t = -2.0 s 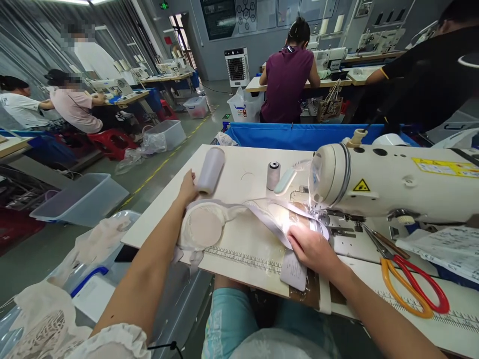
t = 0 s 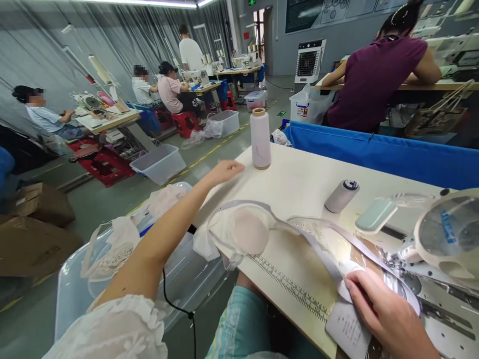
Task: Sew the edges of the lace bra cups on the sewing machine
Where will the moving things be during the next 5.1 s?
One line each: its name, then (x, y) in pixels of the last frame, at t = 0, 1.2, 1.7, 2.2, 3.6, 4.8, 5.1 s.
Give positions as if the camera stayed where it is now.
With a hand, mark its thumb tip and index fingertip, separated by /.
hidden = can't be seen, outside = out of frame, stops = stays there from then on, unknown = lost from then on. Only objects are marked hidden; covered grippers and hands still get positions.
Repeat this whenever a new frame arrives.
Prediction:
white lace bra with lilac trim: (283, 234) (210, 225) (235, 242) (288, 237) (291, 228) (288, 225) (286, 225)
right hand: (349, 285)/(353, 292) (263, 209)/(263, 214) (288, 249)/(284, 249) (357, 263)/(353, 263) (356, 267)/(352, 273) (355, 268)/(351, 265) (357, 266)/(358, 275)

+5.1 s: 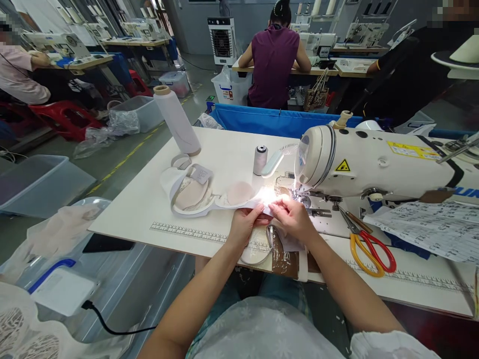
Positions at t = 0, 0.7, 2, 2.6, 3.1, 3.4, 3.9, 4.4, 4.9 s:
left hand: (267, 205)/(269, 207) (266, 206)/(269, 207) (267, 209)/(269, 211) (268, 211)/(270, 213) (267, 209)/(270, 213) (263, 206)/(268, 213) (257, 205)/(267, 217) (257, 205)/(268, 219) (258, 206)/(269, 221)
right hand: (271, 205)/(274, 211) (271, 207)/(273, 212) (272, 208)/(269, 207) (270, 208)/(273, 216) (270, 210)/(269, 213) (272, 208)/(271, 210) (266, 214)/(260, 211) (265, 215)/(258, 214) (265, 215)/(263, 217)

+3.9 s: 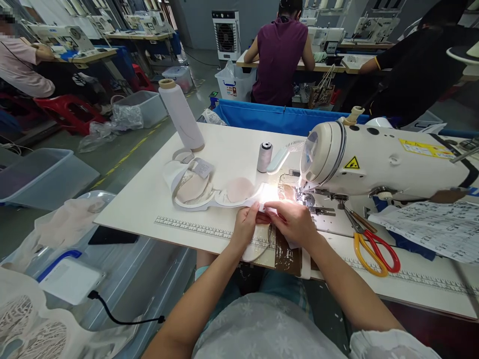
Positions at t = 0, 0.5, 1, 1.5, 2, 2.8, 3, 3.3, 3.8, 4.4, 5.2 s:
white lace bra with lilac trim: (218, 194) (217, 195) (217, 196) (218, 197) (218, 196) (224, 195) (235, 199) (237, 203) (234, 199) (228, 207) (227, 216)
left hand: (261, 201)/(271, 214) (262, 202)/(271, 216) (263, 203)/(273, 218) (263, 204)/(274, 221) (263, 203)/(274, 221) (267, 210)/(272, 220) (270, 209)/(274, 218) (271, 222)/(268, 220) (248, 222)/(247, 210) (252, 209)/(255, 209) (251, 206)/(241, 214)
right hand: (270, 210)/(264, 208) (269, 212)/(262, 211) (269, 212)/(267, 214) (268, 212)/(266, 215) (284, 228)/(287, 234) (371, 305)/(372, 313) (373, 295)/(369, 302) (354, 279)/(354, 296) (334, 276)/(337, 290) (281, 238)/(286, 224) (274, 202)/(269, 199)

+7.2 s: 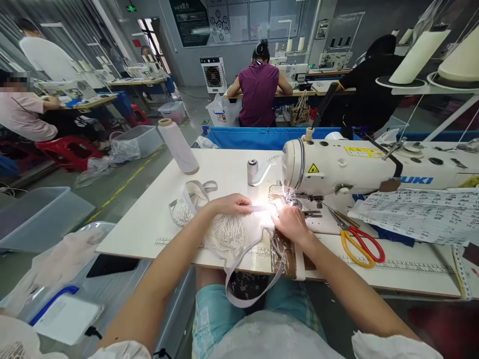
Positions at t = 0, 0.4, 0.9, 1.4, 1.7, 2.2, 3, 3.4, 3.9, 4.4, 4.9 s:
white lace bra with lilac trim: (217, 225) (212, 225) (211, 227) (210, 227) (207, 224) (209, 228) stops
left hand: (255, 214)/(243, 215) (256, 204)/(249, 208) (257, 200)/(251, 208) (257, 203)/(251, 210) (247, 194)/(244, 200) (254, 196)/(248, 205) (254, 197)/(251, 206) stops
right hand: (273, 212)/(277, 219) (268, 205)/(264, 209) (261, 216)/(255, 216) (264, 209)/(260, 211) (264, 206)/(259, 204) (259, 207)/(256, 213) stops

